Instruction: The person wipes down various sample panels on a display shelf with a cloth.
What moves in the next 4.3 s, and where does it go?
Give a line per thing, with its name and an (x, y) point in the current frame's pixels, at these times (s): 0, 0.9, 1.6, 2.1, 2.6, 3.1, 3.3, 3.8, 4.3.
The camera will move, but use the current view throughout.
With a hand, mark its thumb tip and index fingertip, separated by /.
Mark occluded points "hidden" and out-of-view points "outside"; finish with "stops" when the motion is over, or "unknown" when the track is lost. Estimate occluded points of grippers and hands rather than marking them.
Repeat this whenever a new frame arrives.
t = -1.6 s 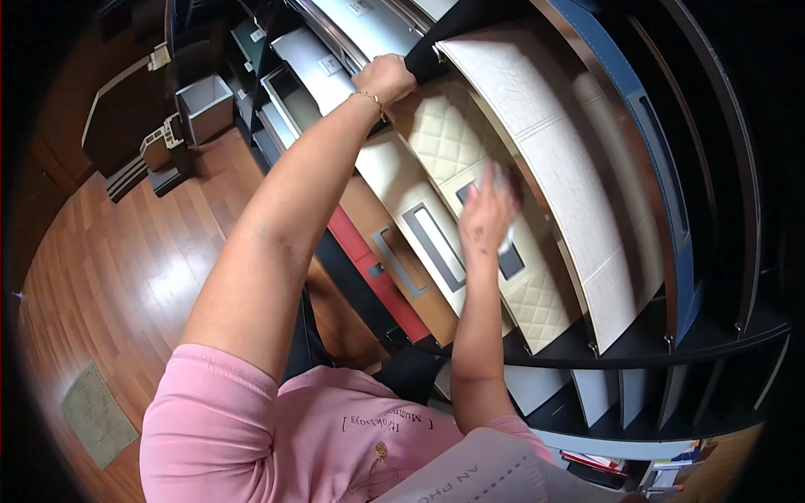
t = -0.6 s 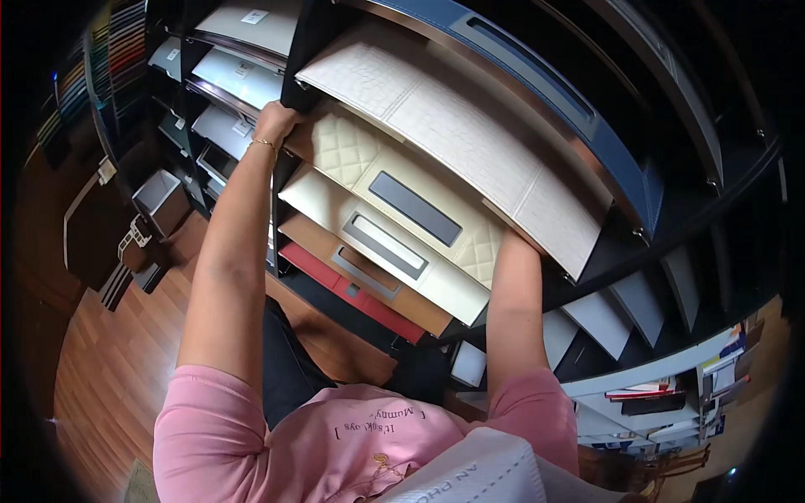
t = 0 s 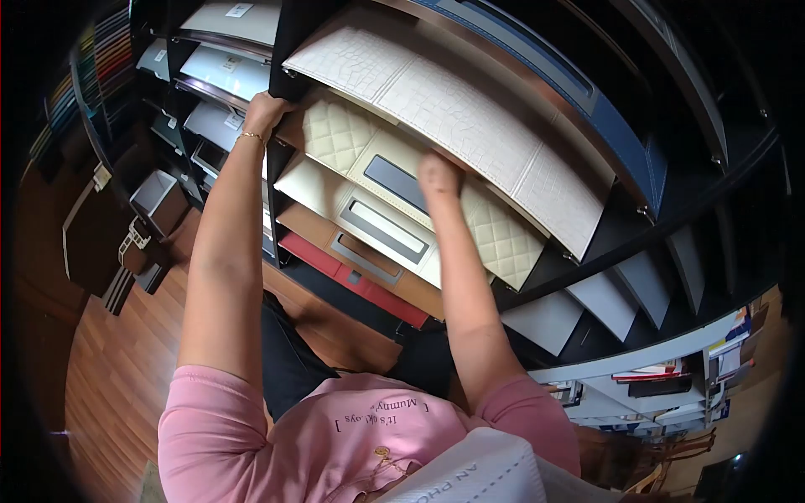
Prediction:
white cleaning cloth: hidden (421, 198) (374, 184) (529, 178) (401, 76) (384, 24) hidden hidden hidden
right hand: (429, 154)/(430, 146) (427, 219)/(411, 197) (365, 198)/(349, 191) (531, 202)/(533, 167) (365, 77)/(368, 52) (386, 25)/(398, 20) (507, 58)/(516, 53) (498, 54)/(509, 47) (403, 17)/(414, 6)

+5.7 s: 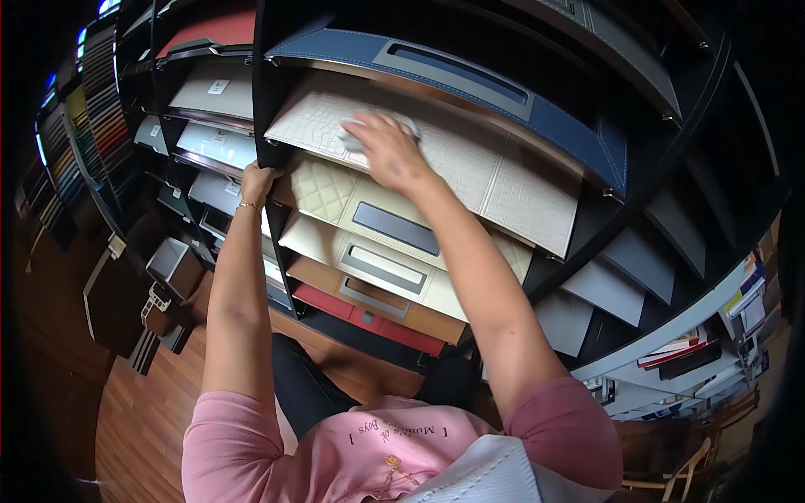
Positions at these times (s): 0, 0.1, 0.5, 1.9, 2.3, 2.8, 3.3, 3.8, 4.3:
white cleaning cloth: (371, 133) (410, 165) (477, 201) hidden (301, 185) (468, 255) (418, 230) (486, 259) (496, 274)
left hand: (281, 169)/(277, 165) (281, 170)/(277, 165) (281, 171)/(275, 164) (281, 171)/(273, 166) (280, 171)/(273, 170) (279, 170)/(272, 171) (419, 261)/(411, 220) (493, 288)/(495, 270) (488, 299)/(502, 286)
right hand: (371, 150)/(352, 127) (417, 178)/(402, 153) (472, 220)/(457, 189) (390, 149)/(382, 136) (308, 182)/(291, 178) (465, 271)/(448, 257) (422, 245)/(435, 210) (528, 286)/(561, 282) (542, 257)/(577, 255)

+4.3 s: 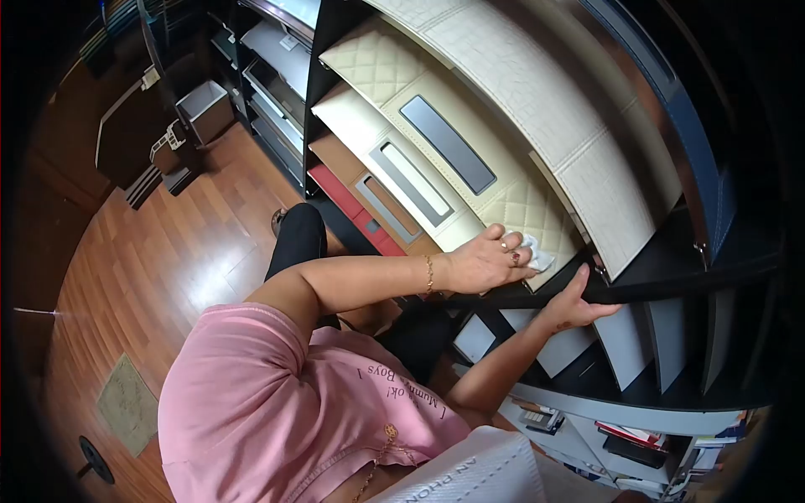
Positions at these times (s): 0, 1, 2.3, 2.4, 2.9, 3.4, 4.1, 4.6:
white cleaning cloth: (531, 253) (382, 130) (355, 106) hidden hidden hidden (395, 150) (377, 195)
left hand: (508, 274)/(531, 270) (399, 137)/(403, 140) (381, 122)/(382, 115) (430, 163)/(433, 159) (403, 108)/(404, 95) (507, 195)/(511, 179) (397, 172)/(404, 150) (387, 209)/(385, 210)

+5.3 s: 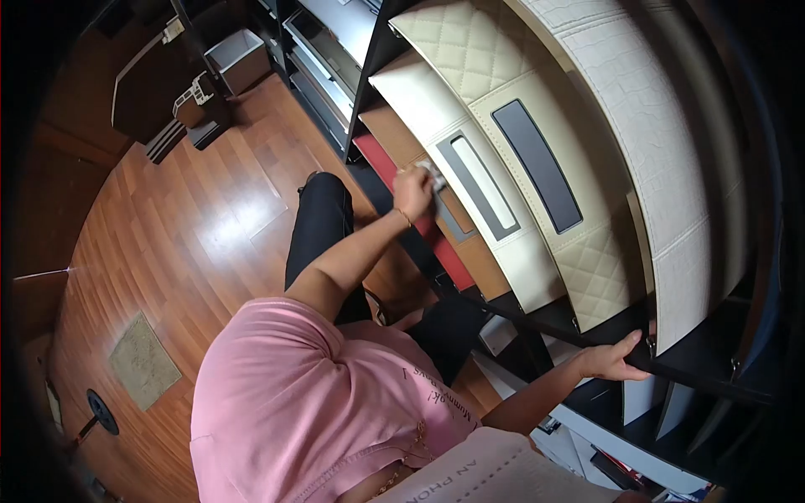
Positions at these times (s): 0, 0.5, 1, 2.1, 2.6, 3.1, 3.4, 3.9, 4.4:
white cleaning cloth: (429, 175) hidden hidden (394, 99) (471, 199) (522, 300) (555, 322) (554, 306) (515, 220)
left hand: (428, 175)/(424, 173) (467, 184)/(465, 180) (449, 154)/(451, 141) (397, 93)/(389, 101) (468, 193)/(468, 189) (527, 302)/(525, 305) (562, 329)/(568, 315) (564, 311)/(568, 302) (527, 220)/(531, 206)

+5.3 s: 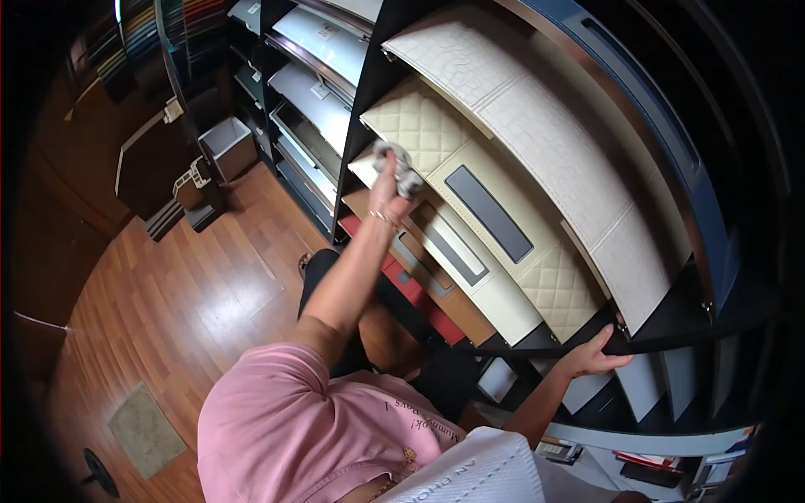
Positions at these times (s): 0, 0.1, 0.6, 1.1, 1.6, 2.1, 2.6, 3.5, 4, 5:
white cleaning cloth: (399, 169) (428, 201) (469, 229) (458, 147) (504, 208) (593, 324) (640, 319) (488, 117) (426, 52) (637, 77)
left hand: (389, 151)/(401, 153) (418, 182)/(428, 186) (484, 202)/(459, 208) (466, 171)/(459, 155) (488, 227)/(498, 219) (574, 336)/(594, 331) (612, 337)/(641, 322) (460, 122)/(476, 115) (405, 66)/(419, 40) (606, 95)/(643, 84)

